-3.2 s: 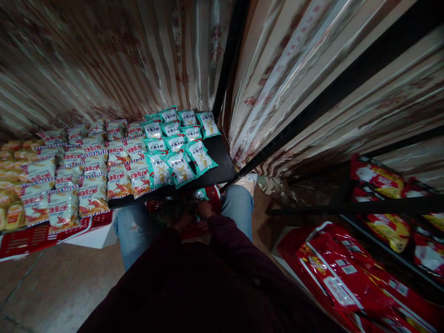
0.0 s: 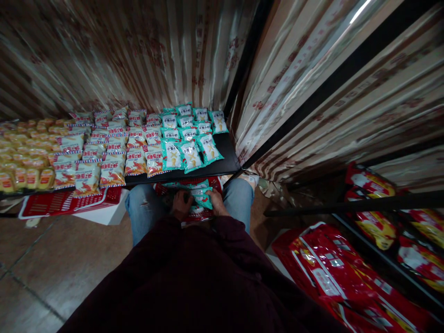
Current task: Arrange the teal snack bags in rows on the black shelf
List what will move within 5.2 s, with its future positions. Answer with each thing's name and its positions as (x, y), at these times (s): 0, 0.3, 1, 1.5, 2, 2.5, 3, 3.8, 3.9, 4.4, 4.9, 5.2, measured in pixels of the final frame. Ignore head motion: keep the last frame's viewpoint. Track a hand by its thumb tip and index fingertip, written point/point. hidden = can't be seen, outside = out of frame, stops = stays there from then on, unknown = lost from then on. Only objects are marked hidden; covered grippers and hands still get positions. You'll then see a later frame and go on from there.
left hand: (191, 198)/(189, 193) (195, 203)/(192, 189) (197, 202)/(195, 194) (196, 200)/(190, 198) (198, 203)/(196, 200) (200, 203)/(198, 198) (201, 205)/(194, 195) (197, 205)/(199, 194) (197, 206)/(198, 194) (198, 200)/(195, 193) (202, 204)/(197, 192) (203, 204)/(199, 197)
right hand: (208, 193)/(206, 190) (207, 193)/(203, 186) (212, 182)/(209, 180) (205, 191)/(210, 183) (207, 194)/(203, 195) (209, 194)/(208, 192) (208, 196)/(205, 195) (199, 198)/(199, 192) (200, 198)/(200, 192) (207, 195)/(204, 191) unknown

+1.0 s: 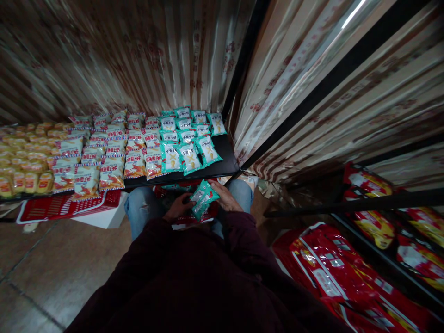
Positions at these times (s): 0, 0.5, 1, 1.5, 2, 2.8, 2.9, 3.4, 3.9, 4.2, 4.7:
teal snack bag: (203, 199) (199, 200) (199, 202) (199, 201) (199, 200) (200, 195) (200, 195) (200, 196) (204, 197) (207, 196) (209, 192)
left hand: (197, 203)/(195, 196) (195, 201)/(189, 200) (197, 204)/(195, 202) (199, 205)/(197, 200) (200, 206)/(193, 197) (197, 207)/(198, 196) (196, 207)/(197, 195) (197, 202)/(194, 195) (201, 205)/(196, 194) (202, 205)/(198, 199) (205, 194)/(203, 189)
right hand: (211, 184)/(207, 182) (204, 192)/(209, 184) (206, 196)/(202, 197) (208, 196)/(207, 194) (207, 198)/(204, 197) (198, 199)/(198, 194) (199, 199)/(199, 194) (206, 197)/(203, 193) unknown

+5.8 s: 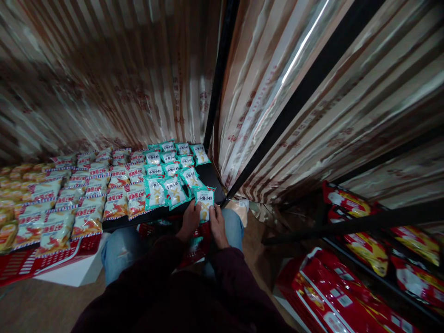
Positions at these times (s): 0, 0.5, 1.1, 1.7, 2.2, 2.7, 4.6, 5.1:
teal snack bag: (205, 203) (208, 195) (210, 187) (210, 178) (211, 174) (210, 168) (204, 159) (201, 159)
left hand: (199, 203)/(202, 205) (201, 197)/(205, 197) (204, 190)/(204, 185) (205, 184)/(202, 176) (204, 178)/(202, 173) (208, 176)/(203, 167) (208, 162)/(203, 156) unknown
right hand: (211, 207)/(209, 203) (214, 198)/(211, 197) (217, 188)/(215, 187) (216, 181)/(217, 179) (215, 180)/(218, 178) (216, 174)/(216, 171) (209, 162)/(212, 156) (207, 149)/(210, 148)

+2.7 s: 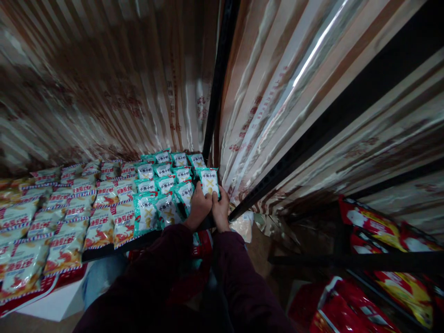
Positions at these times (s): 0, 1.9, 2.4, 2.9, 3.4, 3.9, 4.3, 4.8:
teal snack bag: (209, 182) (202, 170) (199, 170) (197, 170) (199, 169) stops
left hand: (206, 193)/(200, 181) (207, 175)/(201, 168) unknown
right hand: (215, 192)/(216, 186) (208, 174)/(211, 168) (206, 160)/(209, 159) (202, 162)/(205, 159) (205, 161)/(207, 159) (205, 163)/(208, 161) stops

